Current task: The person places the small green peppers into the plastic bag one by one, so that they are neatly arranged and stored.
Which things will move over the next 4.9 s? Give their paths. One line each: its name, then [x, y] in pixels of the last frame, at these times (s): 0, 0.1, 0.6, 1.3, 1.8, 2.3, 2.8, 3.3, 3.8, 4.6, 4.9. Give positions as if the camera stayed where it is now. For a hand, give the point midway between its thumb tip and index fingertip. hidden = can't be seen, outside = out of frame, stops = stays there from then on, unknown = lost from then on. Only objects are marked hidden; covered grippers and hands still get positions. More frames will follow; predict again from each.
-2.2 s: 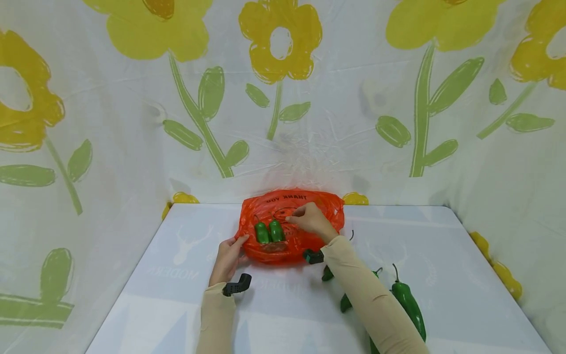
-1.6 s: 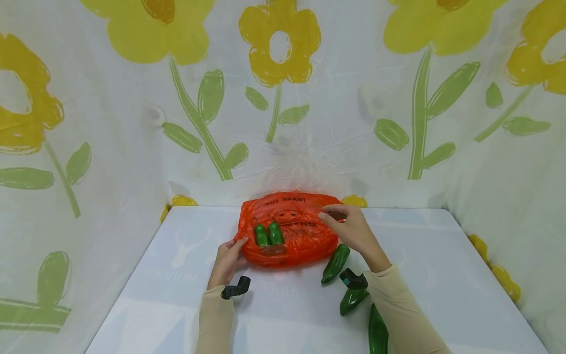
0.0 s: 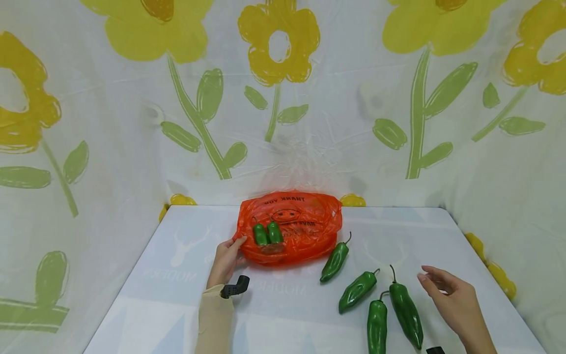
green pepper: [406, 312] [406, 312] [406, 312] [405, 312] [404, 313] [404, 313] [406, 306] [402, 294] [394, 281] [380, 262] [373, 256]
right hand: [421, 270] [422, 274] [420, 293] [410, 309] [408, 314] [407, 313] [409, 308] [407, 293] [400, 279] [385, 261] [378, 254]

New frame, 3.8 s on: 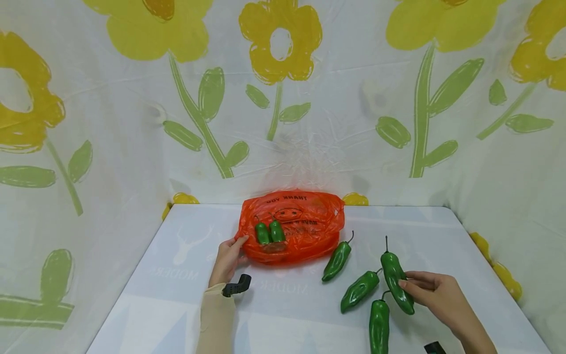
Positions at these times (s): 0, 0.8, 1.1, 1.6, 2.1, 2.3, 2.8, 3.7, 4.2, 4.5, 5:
green pepper: [396, 281] [382, 262] [375, 256] [367, 246] [356, 238] [354, 235] [346, 229] [331, 223] [321, 218] [318, 218] [311, 217]
right hand: [403, 279] [387, 260] [380, 254] [371, 243] [362, 235] [359, 231] [351, 227] [335, 219] [325, 216] [322, 215] [313, 215]

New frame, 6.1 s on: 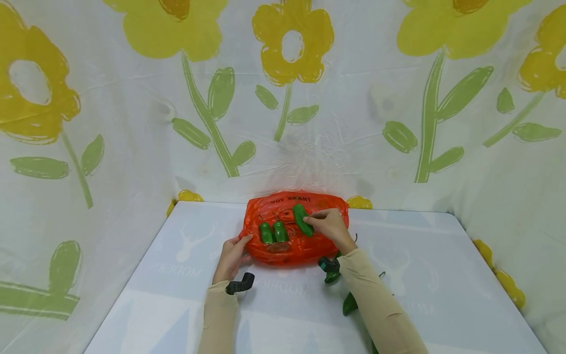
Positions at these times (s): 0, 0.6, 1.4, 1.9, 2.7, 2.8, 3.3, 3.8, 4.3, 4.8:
green pepper: [302, 220] [298, 222] [292, 228] [289, 230] stops
right hand: [304, 219] [299, 222] [294, 228] [289, 234] [287, 237] [287, 237] [287, 238] [287, 237] [288, 234] [291, 229]

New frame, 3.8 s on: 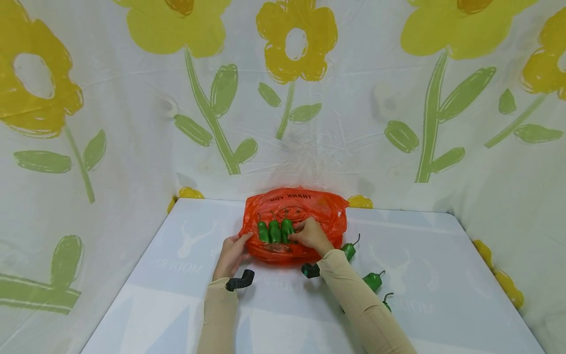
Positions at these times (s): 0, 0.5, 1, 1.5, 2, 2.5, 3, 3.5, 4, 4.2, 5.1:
right hand: [288, 235] [289, 232] [291, 227] [301, 217] [316, 217] [337, 223] [361, 233] [385, 248] [398, 271] [398, 283] [399, 306]

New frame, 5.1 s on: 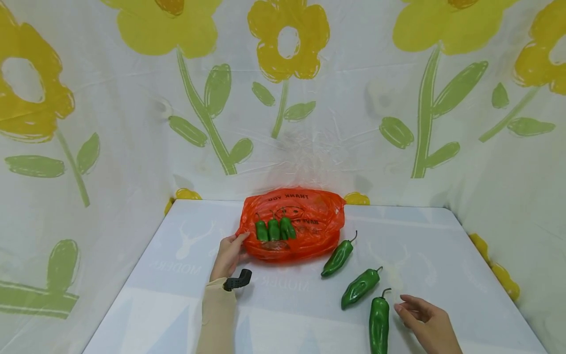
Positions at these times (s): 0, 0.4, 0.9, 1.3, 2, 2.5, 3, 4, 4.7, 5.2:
right hand: [397, 302] [392, 308] [389, 311] [387, 312] [381, 312] [378, 313] [378, 314] [380, 315] stops

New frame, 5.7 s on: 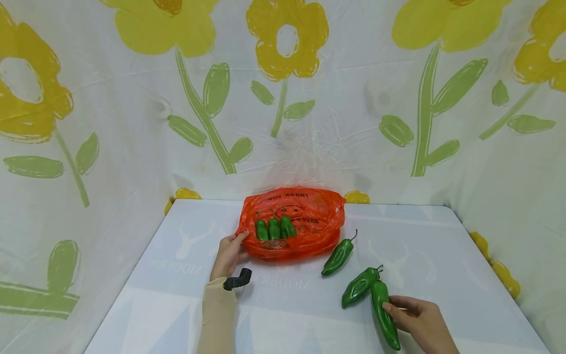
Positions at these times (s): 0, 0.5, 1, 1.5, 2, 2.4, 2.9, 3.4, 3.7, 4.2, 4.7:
green pepper: [383, 314] [382, 298] [378, 282] [369, 265] [360, 249] [352, 239] [342, 228] [333, 222] [326, 219] [316, 217] [311, 216]
right hand: [383, 301] [383, 287] [379, 271] [371, 255] [360, 239] [353, 230] [343, 221] [333, 215] [327, 213] [317, 211] [311, 210]

